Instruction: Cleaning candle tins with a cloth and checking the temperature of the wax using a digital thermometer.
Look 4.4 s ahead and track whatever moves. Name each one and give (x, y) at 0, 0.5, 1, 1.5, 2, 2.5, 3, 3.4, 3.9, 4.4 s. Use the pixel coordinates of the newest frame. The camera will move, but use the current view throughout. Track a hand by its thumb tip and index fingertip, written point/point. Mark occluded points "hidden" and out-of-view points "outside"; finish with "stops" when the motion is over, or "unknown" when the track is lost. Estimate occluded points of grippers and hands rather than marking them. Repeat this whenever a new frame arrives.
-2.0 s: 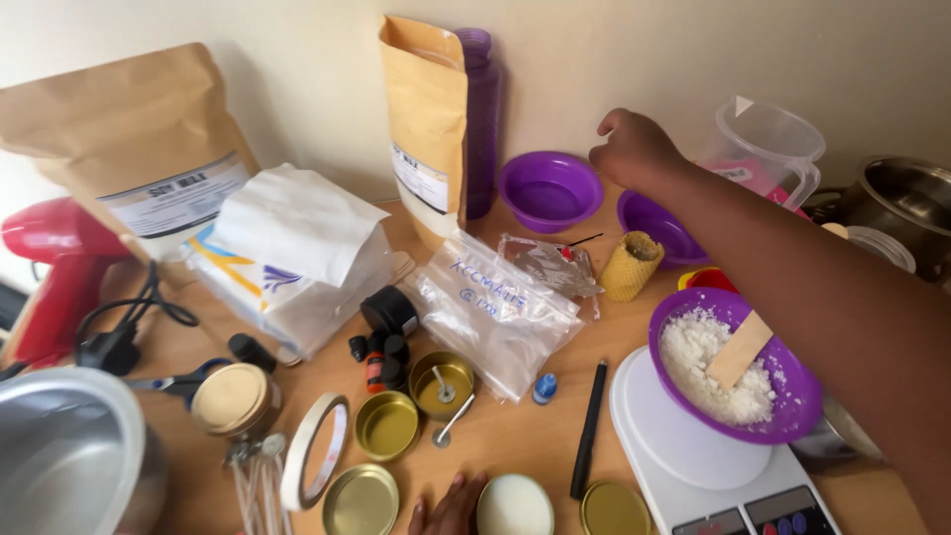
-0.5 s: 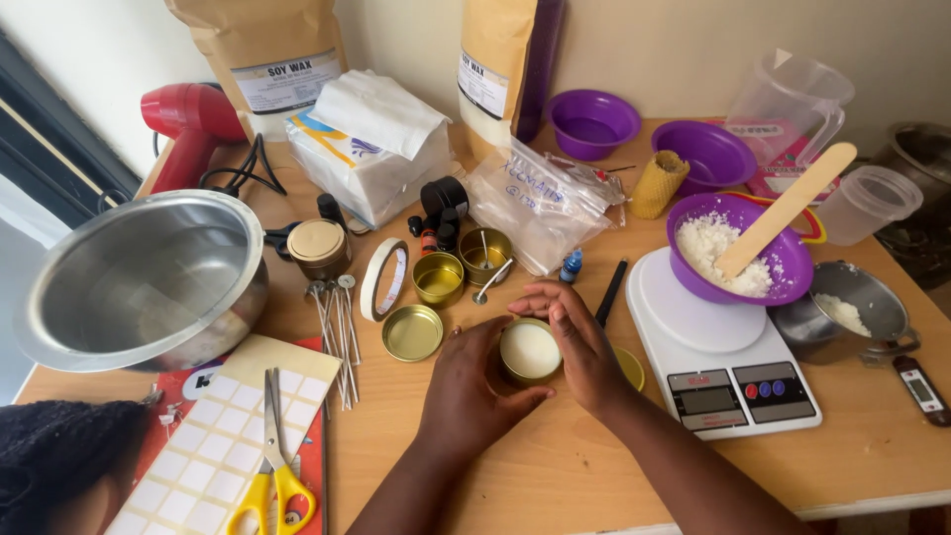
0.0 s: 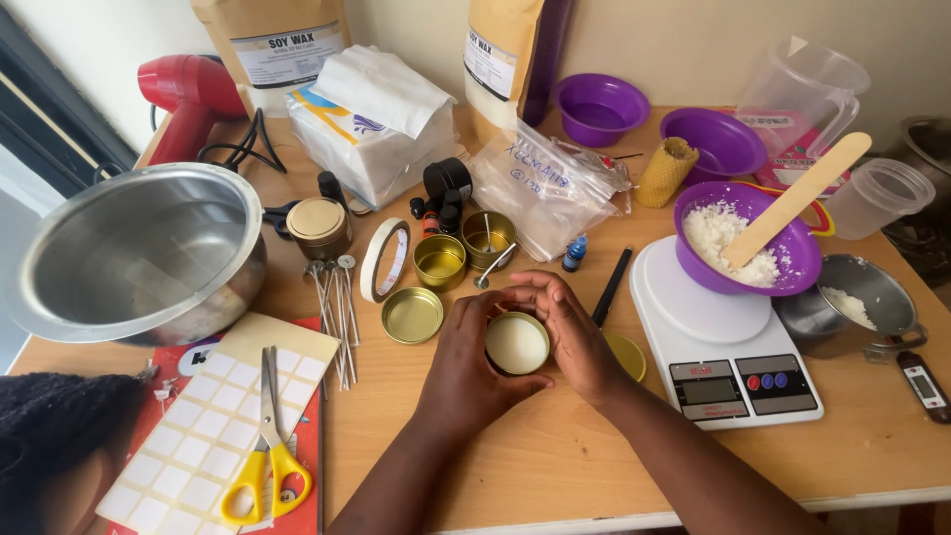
gold candle tin filled with white wax: (516, 343) (510, 335) (499, 334) (513, 352) (512, 353) (509, 352) (493, 255) (489, 239) (514, 256) (526, 262)
white tissue sheet: (385, 92) (385, 92) (385, 92) (385, 92) (381, 89) (426, 82) (560, 222) (519, 251) (535, 295) (543, 302)
left hand: (549, 382)/(507, 292) (531, 368)/(485, 287) (521, 366)/(484, 287) (532, 386)/(510, 307) (541, 386)/(500, 300) (532, 380)/(501, 319) (523, 253)/(491, 234) (511, 249)/(481, 221) (551, 270)/(507, 230) (568, 295)/(529, 233)
right hand: (562, 290)/(516, 275) (588, 276)/(544, 266) (590, 273)/(551, 266) (574, 277)/(546, 273) (440, 150)/(427, 131) (483, 82)/(479, 60) (636, 212)/(641, 213) (582, 267)/(530, 266) (564, 269)/(564, 225) (578, 255)/(549, 238)

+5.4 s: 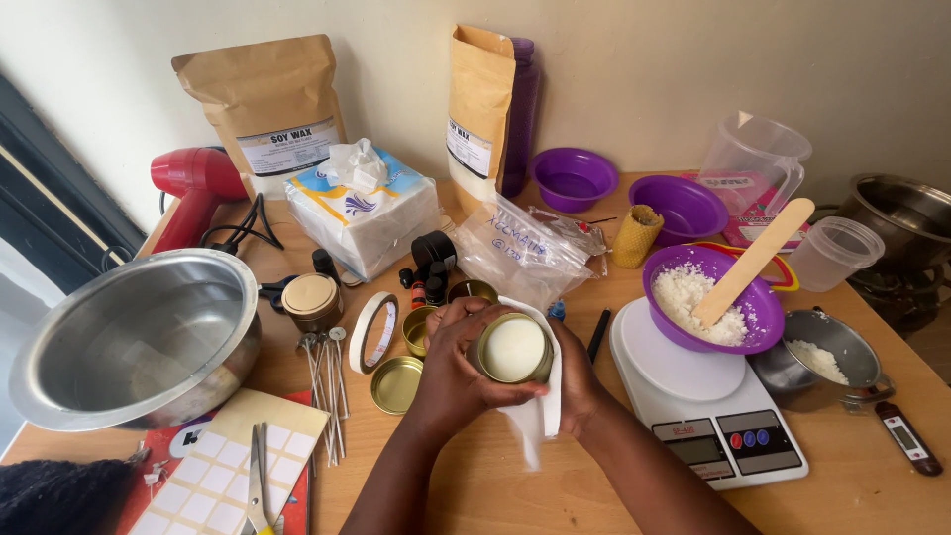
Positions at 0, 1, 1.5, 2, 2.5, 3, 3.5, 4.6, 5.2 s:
gold candle tin filled with white wax: (514, 349) (490, 325) (514, 342) (510, 345) (516, 356) (488, 371) (428, 448) stops
white tissue sheet: (538, 398) (505, 383) (545, 389) (561, 385) (567, 390) (570, 347) (567, 344) (494, 403) (500, 502)
left hand: (543, 398)/(518, 319) (530, 362)/(482, 298) (546, 386)/(521, 312) (542, 389)/(518, 311) (530, 396)/(529, 318) (524, 398)/(484, 337) (460, 463)/(408, 411) (459, 469)/(398, 406) (444, 470)/(401, 447)
right hand: (520, 307)/(497, 322) (520, 308)/(496, 317) (538, 312)/(517, 328) (583, 356)/(567, 374) (525, 309)/(510, 336) (546, 279)/(538, 307) (566, 291)/(549, 288) (519, 443)/(484, 388) (533, 518)/(503, 490)

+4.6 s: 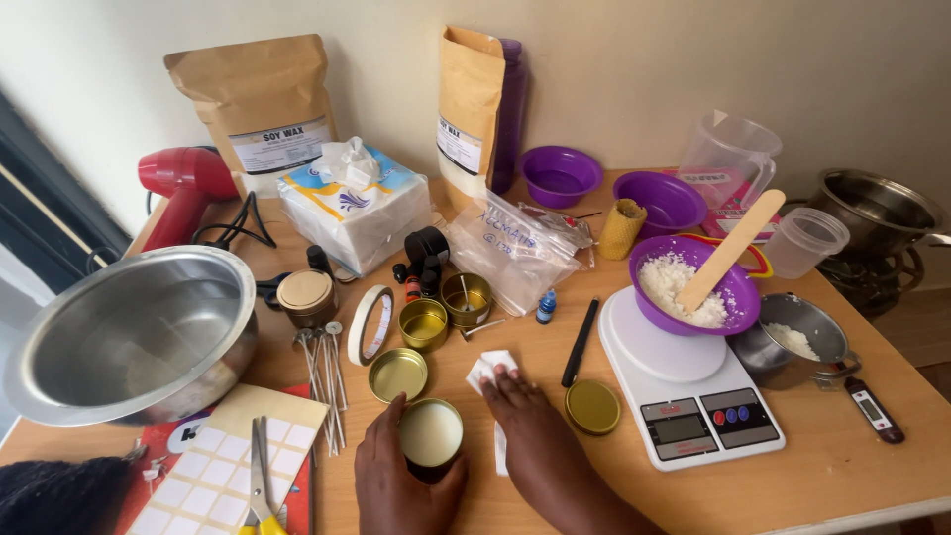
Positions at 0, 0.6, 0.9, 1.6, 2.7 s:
gold candle tin filled with white wax: (429, 435) (467, 434) stops
white tissue sheet: (493, 389) (501, 484) (565, 475) (529, 467) (552, 485)
left hand: (461, 456)/(399, 396) (449, 453)/(406, 432) (540, 500)/(496, 459) (568, 510)/(531, 446) (481, 506)/(482, 486)
right hand: (517, 431)/(482, 378) (533, 502)/(503, 476) (570, 468)/(546, 436) unknown

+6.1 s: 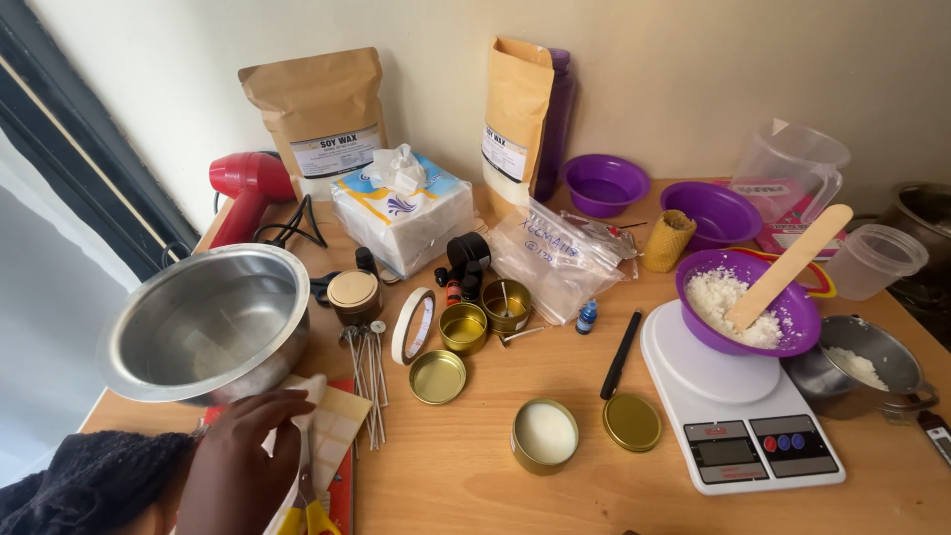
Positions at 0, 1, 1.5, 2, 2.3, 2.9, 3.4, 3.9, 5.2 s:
gold candle tin filled with white wax: (544, 435) (566, 431) (560, 423) (550, 428) stops
white tissue sheet: (297, 424) (285, 408) stops
left hand: (284, 429)/(311, 411) (574, 470)/(548, 408) (573, 468)/(540, 400) (566, 468)/(525, 397) (576, 474)/(520, 390) (549, 445)/(510, 392) (516, 422)/(512, 413) (516, 423)/(501, 404) (510, 424)/(503, 406)

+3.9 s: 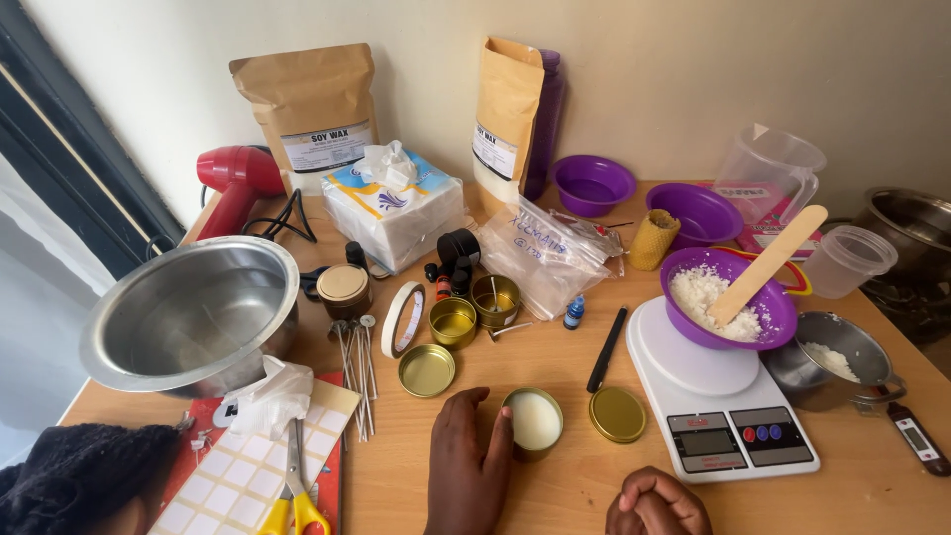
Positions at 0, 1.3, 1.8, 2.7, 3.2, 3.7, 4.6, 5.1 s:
left hand: (503, 411)/(488, 393) (498, 412)/(490, 395) (476, 406)/(475, 391) (532, 292)/(521, 262) (587, 366)/(594, 308) (581, 384)/(597, 326) (531, 310)/(505, 356) (530, 304)/(506, 355)
right hand: (631, 499)/(631, 513) (612, 482)/(607, 459) (617, 483)/(618, 460) (581, 323)/(578, 282) (539, 340)/(513, 308) (548, 373)/(541, 309) (578, 289)/(555, 312) (570, 296)/(553, 326)

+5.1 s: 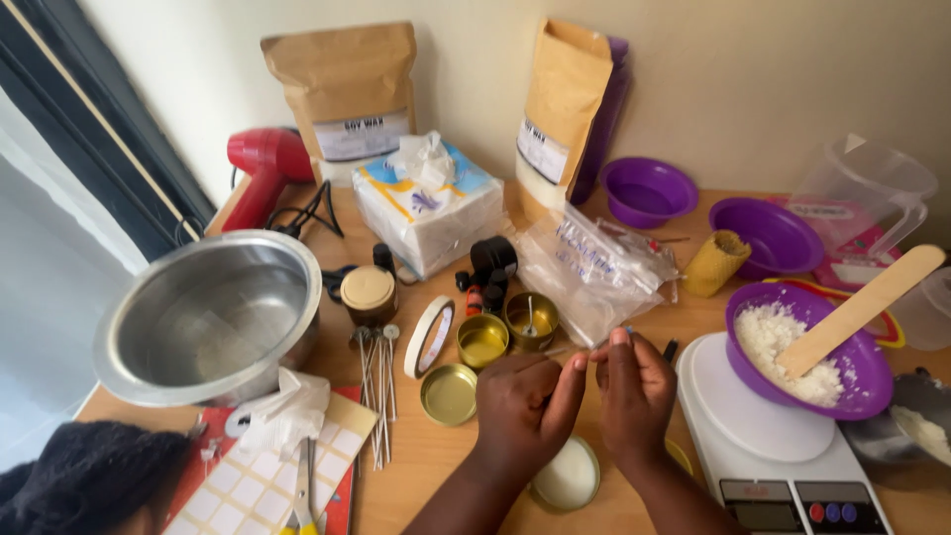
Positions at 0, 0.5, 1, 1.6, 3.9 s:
bunch of candle wicks with metal tabs: (377, 389) (377, 389) (374, 361) (384, 389) (385, 406)
left hand: (577, 359)/(542, 415) (333, 391)/(367, 448) (375, 407)/(374, 403) (370, 390)/(373, 421) (581, 445)/(602, 485)
right hand: (620, 340)/(596, 372) (620, 338)/(598, 369) (625, 338)/(602, 368) (627, 336)/(602, 368) (934, 533)/outside

